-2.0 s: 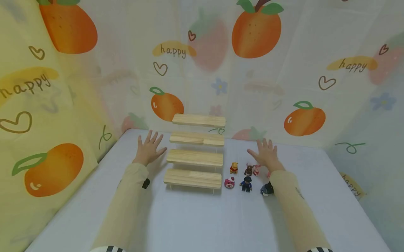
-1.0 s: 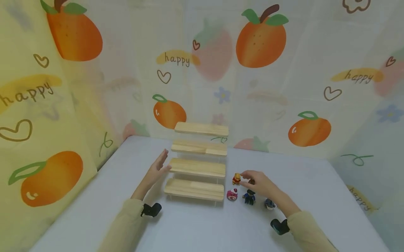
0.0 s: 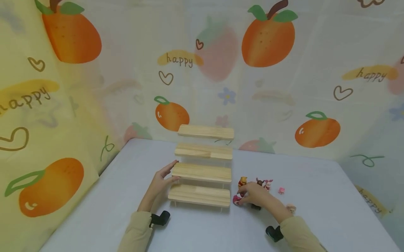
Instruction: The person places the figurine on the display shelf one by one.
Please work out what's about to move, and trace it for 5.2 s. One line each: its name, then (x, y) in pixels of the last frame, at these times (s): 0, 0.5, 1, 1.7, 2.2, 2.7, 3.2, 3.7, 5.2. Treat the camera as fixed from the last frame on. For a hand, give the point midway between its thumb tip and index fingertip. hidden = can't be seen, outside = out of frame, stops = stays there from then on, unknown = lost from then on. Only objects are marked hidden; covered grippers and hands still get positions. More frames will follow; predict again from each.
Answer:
pink bear cake figurine: (237, 200) (237, 198) (236, 186) (220, 154) (203, 135) (194, 130) (188, 128) stops
right hand: (233, 198) (233, 195) (233, 182) (219, 150) (202, 132) (193, 127) (186, 124) (189, 123) (249, 183)

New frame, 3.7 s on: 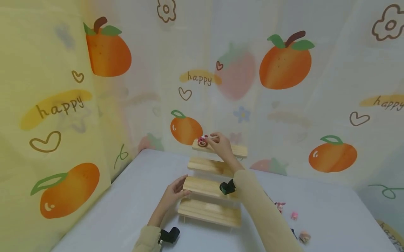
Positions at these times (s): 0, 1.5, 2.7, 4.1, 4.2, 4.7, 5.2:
toy person in blue top and dark cap: (270, 224) (270, 224) (271, 221) (267, 187) (267, 185) (260, 176) (254, 164)
right hand: (204, 136) (262, 201) (266, 215) (266, 184) (265, 181) (259, 172) (253, 160)

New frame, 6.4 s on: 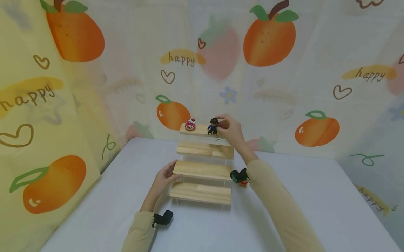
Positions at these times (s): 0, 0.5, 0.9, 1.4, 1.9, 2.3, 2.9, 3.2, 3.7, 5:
toy person in blue top and dark cap: (213, 127) (206, 126) stops
blue shark figurine: (278, 206) (278, 206) (278, 206) (278, 206) (278, 206) (278, 206) (278, 206) (278, 206) (279, 206) (268, 173)
right hand: (212, 122) (205, 122) (205, 120) (203, 122) (206, 124) (220, 132) (253, 163) (264, 186) (272, 206) (264, 172)

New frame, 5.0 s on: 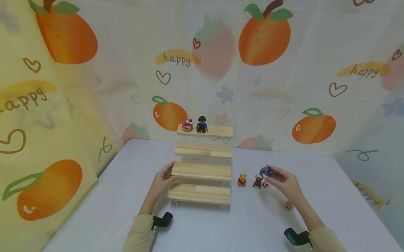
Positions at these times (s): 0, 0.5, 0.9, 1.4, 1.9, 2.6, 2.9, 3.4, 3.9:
blue shark figurine: (266, 172) (248, 158) (239, 147) (231, 135) (223, 130) (216, 128) stops
right hand: (262, 171) (246, 158) (237, 147) (228, 135) (219, 130) (212, 127) (212, 127) (213, 128) (227, 132)

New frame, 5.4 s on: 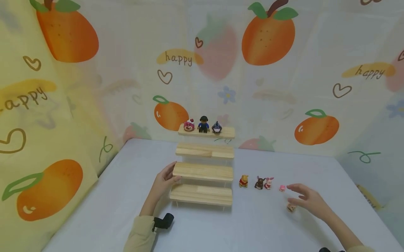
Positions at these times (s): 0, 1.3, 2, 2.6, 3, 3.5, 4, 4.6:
small beige and pink figurine: (291, 207) (282, 187) (273, 157) (258, 138) (245, 132) (239, 130) (235, 128) (230, 129)
right hand: (282, 192) (276, 184) (271, 155) (255, 136) (241, 129) (238, 129) (232, 125) (227, 125)

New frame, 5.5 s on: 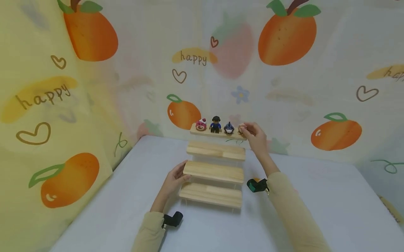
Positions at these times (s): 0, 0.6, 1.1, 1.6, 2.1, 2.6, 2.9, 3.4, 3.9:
right hand: (237, 125) (239, 128) (248, 132) (254, 152) (248, 175) (249, 179) (251, 181) (250, 180) (250, 175)

